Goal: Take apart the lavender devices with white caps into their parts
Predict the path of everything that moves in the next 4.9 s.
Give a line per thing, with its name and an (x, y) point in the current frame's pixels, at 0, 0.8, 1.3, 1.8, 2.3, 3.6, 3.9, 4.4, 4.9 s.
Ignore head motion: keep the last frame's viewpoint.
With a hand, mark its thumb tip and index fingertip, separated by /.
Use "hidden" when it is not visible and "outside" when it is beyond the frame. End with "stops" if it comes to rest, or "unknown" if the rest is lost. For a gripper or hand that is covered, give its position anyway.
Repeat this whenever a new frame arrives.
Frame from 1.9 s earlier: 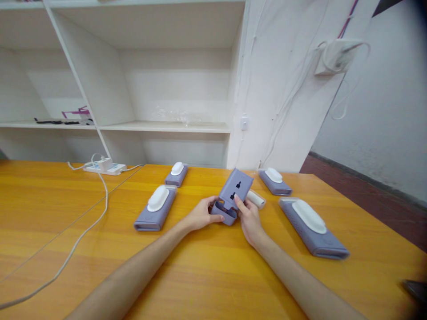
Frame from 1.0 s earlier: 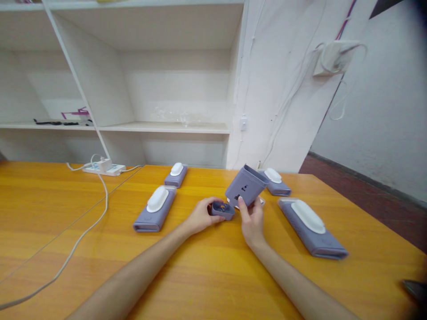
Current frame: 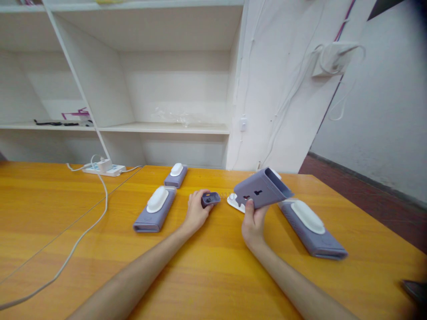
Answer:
lavender perforated housing: (261, 189) (238, 189) (226, 196) (215, 205) (214, 211) (215, 213) (215, 213) (214, 214) (211, 214)
lavender end cap: (211, 199) (205, 197) (205, 196) (203, 192) stops
metal coil spring: (223, 196) (209, 180) (208, 176) (207, 185) stops
small flat lavender plate: hidden (212, 166) (209, 168) (208, 179) stops
left hand: (211, 205)/(211, 193) (208, 198)/(200, 188) (209, 197)/(205, 191) (202, 191)/(202, 190) stops
right hand: (250, 201)/(260, 191) (238, 199)/(245, 190) (230, 207)/(234, 193) (224, 217)/(221, 199) (226, 220)/(218, 205) (232, 228)/(216, 210) (233, 228)/(216, 211) (232, 228)/(214, 210) (224, 224)/(211, 212)

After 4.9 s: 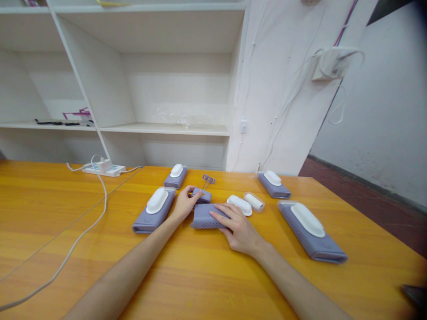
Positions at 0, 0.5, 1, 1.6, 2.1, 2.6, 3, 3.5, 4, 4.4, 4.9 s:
lavender end cap: (202, 196) (201, 193) (202, 194) (204, 197) (201, 199) (196, 188) (194, 196) (194, 196) (194, 196) (194, 196) (200, 195)
metal coil spring: (206, 187) (205, 185) (218, 189) (222, 205) (220, 207) (227, 207) (230, 211) (231, 210) (231, 199) (228, 197) (234, 206)
small flat lavender plate: (209, 180) (208, 178) (232, 186) (239, 208) (239, 207) (240, 203) (237, 203) (238, 204) (245, 203) (234, 206) (237, 212)
left hand: (202, 192)/(199, 189) (200, 190)/(196, 186) (198, 185)/(199, 183) (205, 186)/(208, 184) (204, 185)/(205, 187) (222, 204)/(221, 194) (225, 209)/(230, 206) (229, 210)/(231, 202) (224, 202)/(225, 196) (224, 201)/(224, 197) (228, 210)/(230, 200)
right hand: (224, 227)/(211, 213) (221, 226)/(212, 216) (231, 211)/(240, 190) (239, 204)/(242, 189) (234, 204)/(237, 191) (237, 204)/(242, 191) (236, 202)/(235, 196) (240, 201)/(235, 195) (243, 200)/(245, 195) (235, 203)/(237, 203) (231, 209)/(232, 201)

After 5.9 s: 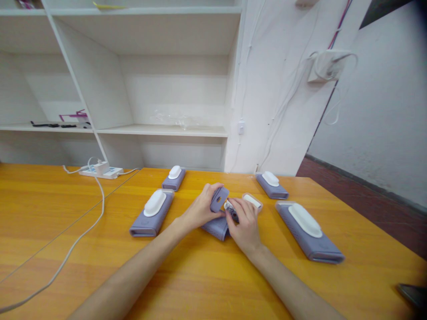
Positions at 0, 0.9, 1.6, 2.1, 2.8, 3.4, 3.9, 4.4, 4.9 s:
lavender perforated housing: (213, 224) (213, 224) (213, 224) (214, 220) (209, 194) (215, 181) (216, 190) (213, 197) (213, 200)
lavender end cap: (219, 199) (204, 180) (193, 192) hidden hidden (187, 191) stops
metal coil spring: (228, 204) (230, 201) (240, 196) (241, 196) (244, 193) (244, 192) (245, 192) (220, 222) (219, 225)
left hand: (224, 213)/(223, 186) (206, 189)/(204, 168) (200, 199)/(192, 189) (217, 219)/(218, 193) (219, 192)/(213, 187) (218, 175)/(216, 179) (218, 180)/(216, 186) (216, 187)/(212, 194) (216, 190)/(212, 196)
right hand: (229, 211)/(228, 202) (234, 207)/(230, 202) (243, 204)/(240, 192) (245, 203)/(242, 193) (244, 203)/(243, 191) (243, 203)/(241, 191) (243, 203)/(241, 191) (221, 224)/(215, 214) (220, 222)/(219, 212)

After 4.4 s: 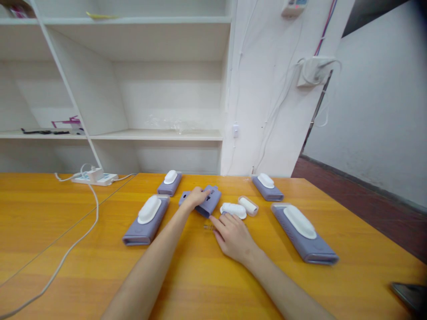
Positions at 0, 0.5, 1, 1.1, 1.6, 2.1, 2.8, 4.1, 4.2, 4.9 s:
small flat lavender plate: (229, 219) (229, 219) (230, 220) (230, 220) (229, 221) (226, 218) (220, 223) stops
left hand: (211, 191)/(208, 198) (211, 194)/(208, 200) (212, 212)/(205, 197) (210, 220)/(204, 200) stops
right hand: (216, 229)/(211, 218) (215, 227)/(214, 217) (241, 205)/(239, 208) (240, 206)/(239, 212) (236, 207)/(239, 218) (229, 214)/(229, 214) (226, 216)/(225, 214) (231, 211)/(233, 219) stops

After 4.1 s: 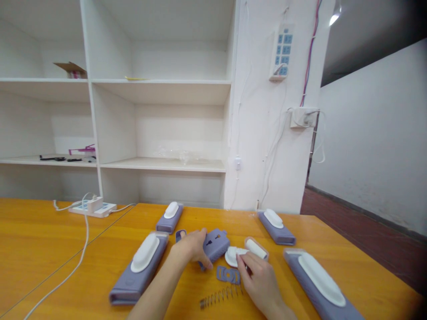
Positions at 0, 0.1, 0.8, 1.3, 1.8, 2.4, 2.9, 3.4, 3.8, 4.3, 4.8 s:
left hand: (212, 272)/(207, 239) (212, 273)/(207, 239) (212, 272)/(207, 238) (211, 272)/(208, 238) (211, 272)/(207, 239) (212, 271)/(207, 239) (211, 272)/(207, 238) (212, 269)/(207, 237) (212, 271)/(207, 237) (212, 270)/(206, 238) (208, 231)/(207, 230)
right hand: (238, 258)/(240, 270) (238, 258)/(240, 270) (238, 259)/(239, 271) (238, 259)/(239, 271) (237, 260)/(237, 270) (235, 262)/(236, 273) (229, 272)/(232, 277) (227, 275)/(230, 280) (237, 262)/(234, 256) (248, 251)/(251, 230) (268, 245)/(257, 241)

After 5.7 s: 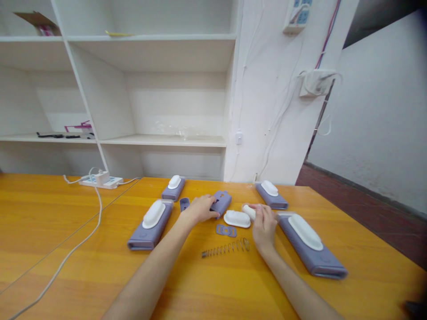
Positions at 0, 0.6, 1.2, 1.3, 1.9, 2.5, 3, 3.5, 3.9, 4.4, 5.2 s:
white oval cap: (237, 219) (237, 219) (240, 218) (241, 218) (223, 193) (221, 187) stops
white roller with clear cover: (251, 212) (250, 210) (252, 212) (252, 211) (251, 211) (251, 211) (250, 211) (247, 207) (232, 195) (222, 190) (219, 188)
left hand: (219, 216)/(217, 203) (225, 210)/(219, 198) (243, 231)/(238, 214) (244, 229)/(238, 213) (225, 201)/(222, 190) (220, 192)/(219, 184) (216, 189)/(218, 182) (222, 206)/(215, 196) (220, 206)/(214, 197) (219, 203)/(219, 188) (219, 203)/(221, 192)
right hand: (260, 208)/(251, 207) (251, 210)/(244, 215) (262, 207)/(252, 208) (268, 207)/(258, 204) (256, 209)/(255, 204) (250, 214)/(249, 211) (250, 216)/(250, 211) (249, 211)/(246, 207) (237, 198)/(233, 196) (226, 195)/(220, 193) (219, 182)/(215, 185)

